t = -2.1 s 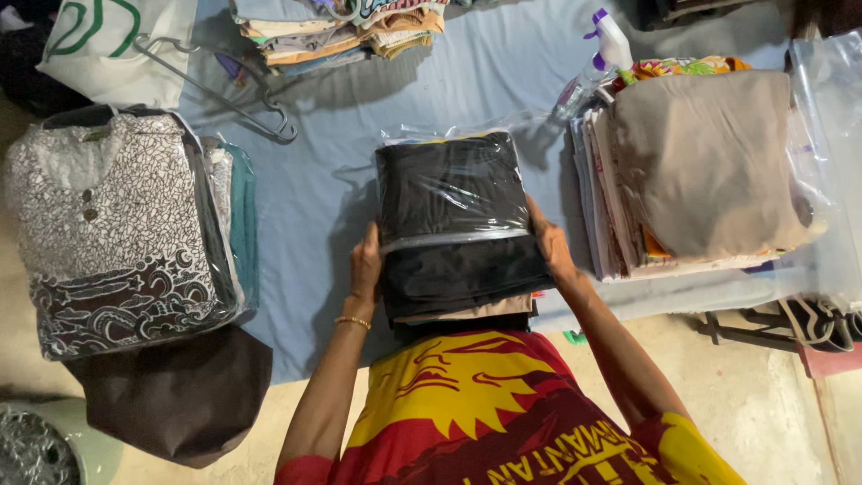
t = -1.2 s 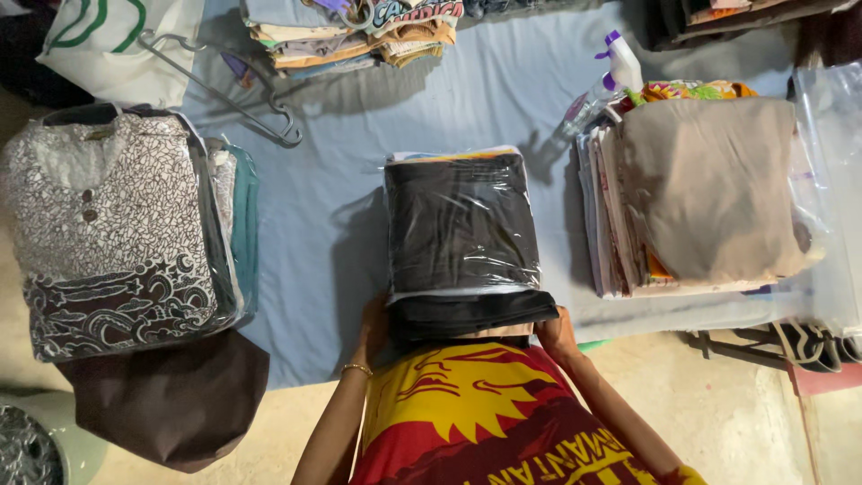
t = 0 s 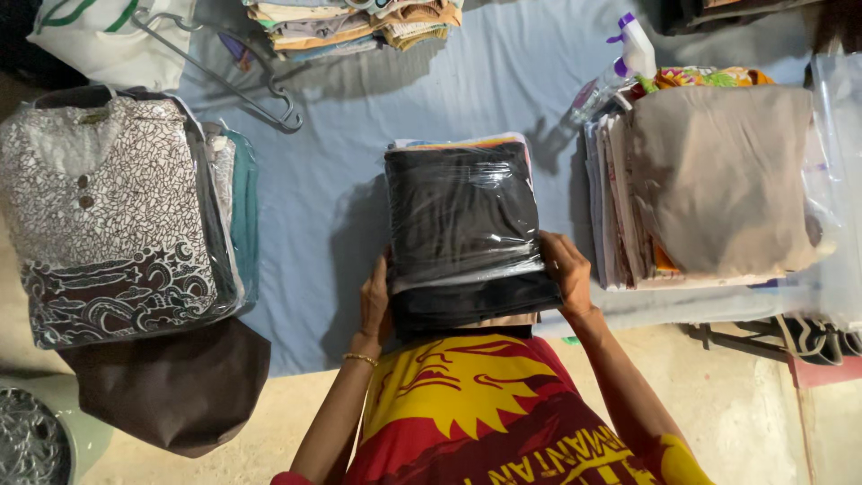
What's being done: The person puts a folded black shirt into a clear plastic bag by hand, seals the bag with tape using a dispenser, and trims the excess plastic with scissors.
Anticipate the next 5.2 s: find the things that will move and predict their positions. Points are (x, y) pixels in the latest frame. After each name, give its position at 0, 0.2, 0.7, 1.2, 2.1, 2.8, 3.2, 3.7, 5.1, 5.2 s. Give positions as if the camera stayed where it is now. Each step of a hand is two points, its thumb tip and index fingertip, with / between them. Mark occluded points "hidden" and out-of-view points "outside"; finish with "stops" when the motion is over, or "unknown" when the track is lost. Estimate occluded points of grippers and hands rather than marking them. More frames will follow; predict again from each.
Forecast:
stack of folded clothes with black shirt on top: (465, 237) (464, 233) (467, 232) (467, 232) (462, 221) (468, 217) (467, 218) (467, 220) (465, 228) (460, 224)
left hand: (381, 272)/(381, 251) (388, 274)/(389, 252) (494, 277)/(500, 265) (487, 269)/(490, 262) (500, 279)/(506, 276) (499, 284)/(503, 279) (508, 302)/(514, 290) (491, 274)/(506, 263) (413, 311)/(408, 319) (406, 303)/(399, 312)
right hand: (540, 254)/(546, 229) (544, 287)/(540, 264) (552, 275)/(538, 256) (488, 206)/(496, 163) (474, 165)/(506, 139) (467, 152)/(515, 137) (426, 213)/(433, 165) (472, 272)/(489, 231) (529, 282)/(538, 250) (523, 267)/(535, 246)

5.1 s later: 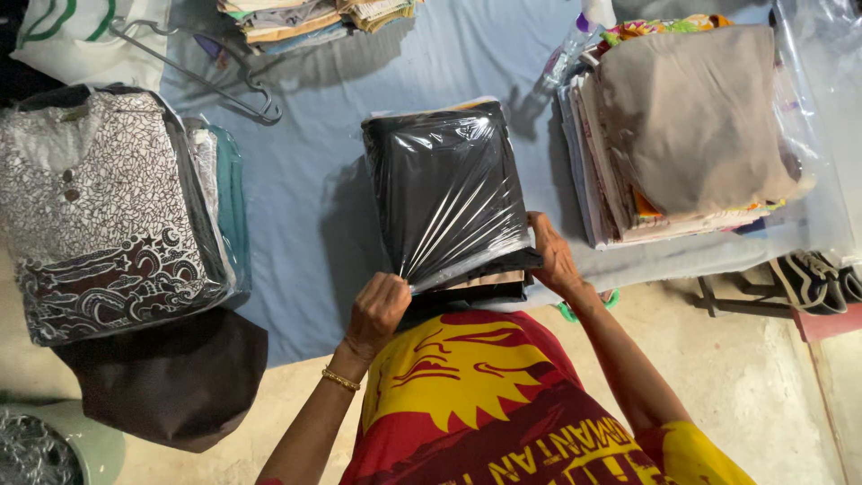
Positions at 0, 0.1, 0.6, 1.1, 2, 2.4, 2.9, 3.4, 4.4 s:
stack of folded clothes with black shirt on top: (448, 202) (445, 202) (443, 203) (450, 205) (451, 128) (464, 143) (487, 147) (473, 150) (487, 128)
clear plastic bag: (447, 193) (443, 193) (442, 200) (450, 205) (451, 137) (466, 153) (489, 154) (475, 159) (485, 143)
left hand: (405, 286)/(400, 294) (398, 282)/(391, 290) (383, 265)/(373, 250) (386, 285)/(398, 280) (406, 259)/(382, 243) (424, 283)/(424, 296) (499, 234)/(510, 184) (444, 269)/(427, 264) (454, 195)/(455, 167)
right hand: (518, 249)/(522, 216) (511, 238)/(521, 216) (513, 248)/(515, 238) (522, 270)/(513, 276) (535, 221)/(546, 203) (576, 242)/(572, 225) (578, 247)/(582, 233) (570, 255)/(578, 246) (601, 216)/(622, 202)

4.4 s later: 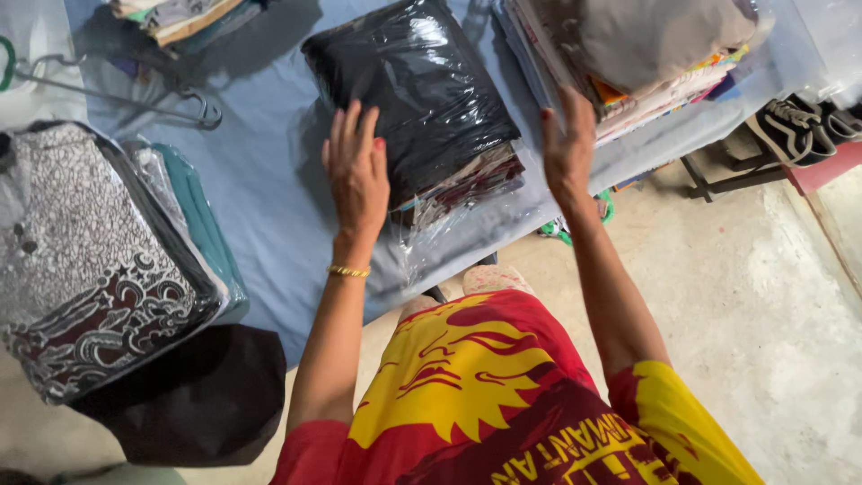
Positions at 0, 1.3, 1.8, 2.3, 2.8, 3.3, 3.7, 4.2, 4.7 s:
pile of empty clear plastic bags: (824, 43) outside outside stops
strip of clear tape: hidden hidden hidden hidden hidden hidden (746, 94) (752, 88) (792, 127)
left hand: (385, 143)/(376, 114) (586, 146)/(588, 116) (595, 143)/(589, 109) (590, 144)/(586, 108) (713, 135)/(725, 110) (748, 86)/(741, 72) (734, 97)/(728, 78) (723, 101)/(716, 78) (714, 146)/(720, 120)
right hand: (548, 114)/(564, 91) (790, 24)/(784, 23) (793, 30)/(826, 2) (718, 83)/(779, 41) (748, 61)/(751, 47) (763, 49)/(768, 39) (759, 107)/(758, 93) (742, 101)/(755, 80) (777, 145)/(806, 112)

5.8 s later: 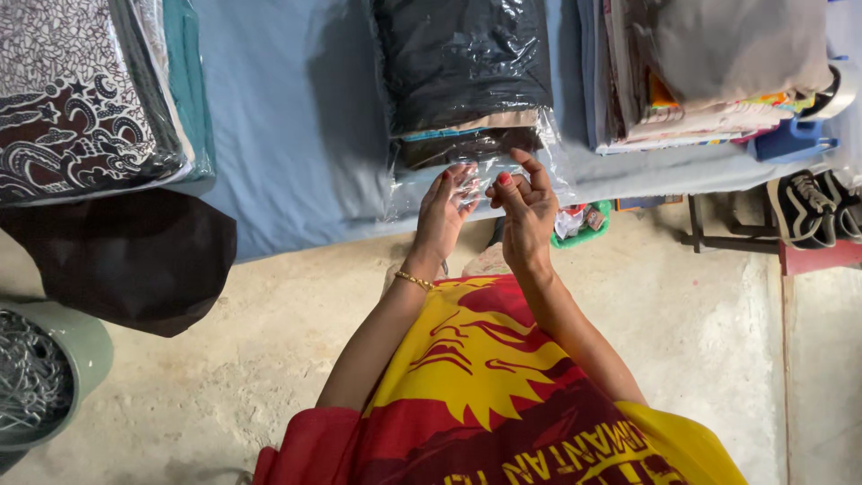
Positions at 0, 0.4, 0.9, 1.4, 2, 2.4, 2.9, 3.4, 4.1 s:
stack of folded clothes with black shirt on top: (463, 65) (455, 66) (446, 70) (446, 70) (443, 72) (440, 77) (439, 72) (447, 73) (447, 79)
clear plastic bag: (466, 92) (458, 93) (451, 95) (448, 94) (448, 93) (444, 101) (441, 96) (450, 95) (452, 97)
strip of clear tape: (512, 162) (495, 179) hidden hidden (500, 186) hidden hidden hidden hidden
left hand: (442, 181)/(458, 172) (430, 183)/(458, 175) (423, 190)/(454, 174) (438, 189)/(461, 179) (451, 180)/(471, 168) (436, 198)/(458, 183) (441, 213)/(422, 197) (390, 190)/(360, 214) (431, 196)/(439, 200)
right hand: (503, 182)/(515, 157) (487, 188)/(496, 173) (478, 189)/(487, 188) (484, 183)/(486, 191) (493, 194)/(504, 179) (471, 205)/(482, 203) (473, 211)/(470, 215) (480, 215)/(478, 212) (492, 222)/(493, 212)

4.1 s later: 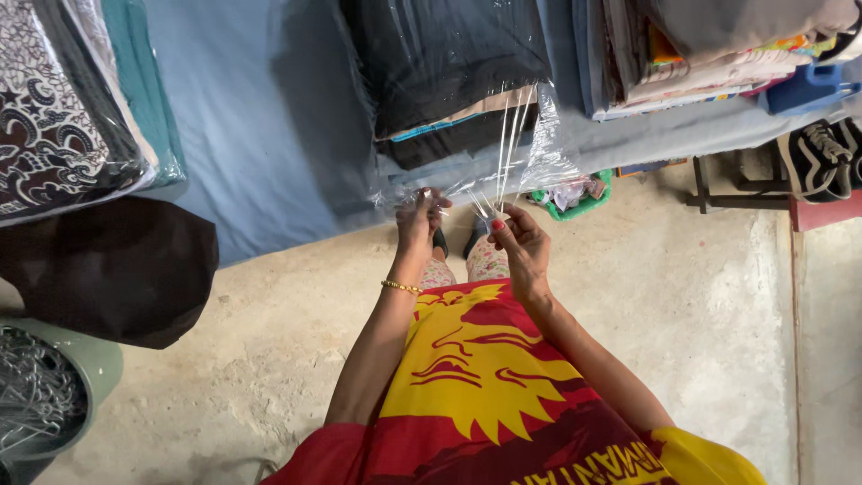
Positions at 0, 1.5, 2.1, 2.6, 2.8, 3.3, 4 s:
stack of folded clothes with black shirt on top: (448, 65) (447, 78) (400, 19) (400, 19) (412, 20) (417, 2) (415, 21)
clear plastic bag: (455, 89) (443, 93) (402, 38) (392, 38) (403, 37) (405, 21) (405, 35)
left hand: (430, 189)/(438, 193) (429, 232)/(439, 215) (381, 183)/(385, 175) (466, 151)/(465, 154) (472, 163)/(474, 163) (489, 168)/(482, 159) (489, 150)/(491, 153)
right hand: (497, 222)/(497, 209) (475, 203)/(473, 202) (513, 157)/(529, 144) (541, 155)/(524, 157) (512, 134)/(504, 126) (525, 137)/(521, 111) (524, 140)/(530, 111)

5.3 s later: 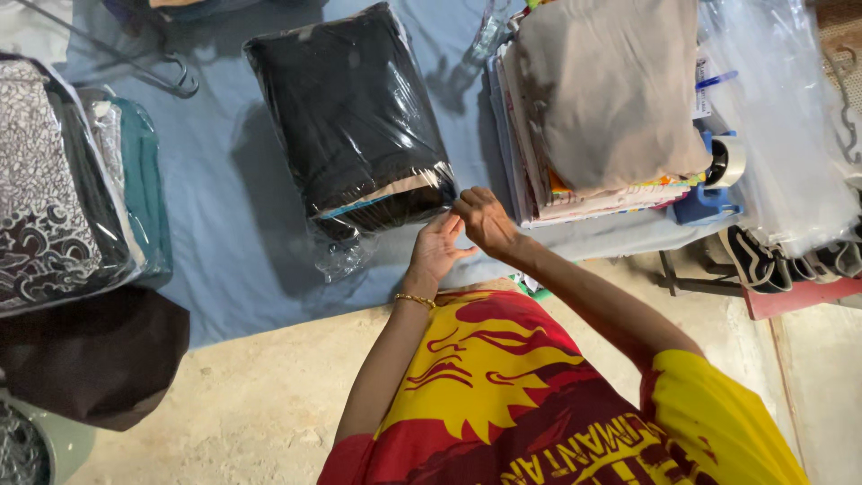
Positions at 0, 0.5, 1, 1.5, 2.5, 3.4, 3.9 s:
stack of folded clothes with black shirt on top: (353, 119) (367, 116) (374, 121) (379, 122) (372, 145) (373, 135) (376, 132)
clear plastic bag: (353, 128) (360, 125) (368, 127) (372, 128) (363, 152) (366, 142) (371, 149)
left hand: (441, 214)/(450, 210) (451, 207)/(463, 208) (453, 208)/(462, 205) (466, 216)/(470, 215) (456, 216)/(456, 215) (469, 226)/(473, 227) (470, 241)/(466, 230)
right hand: (464, 216)/(459, 212) (466, 220)/(460, 218) (465, 229)/(466, 220) (479, 234)/(471, 239) (472, 223)/(467, 226) (482, 236)/(479, 241) (477, 222)/(481, 183)

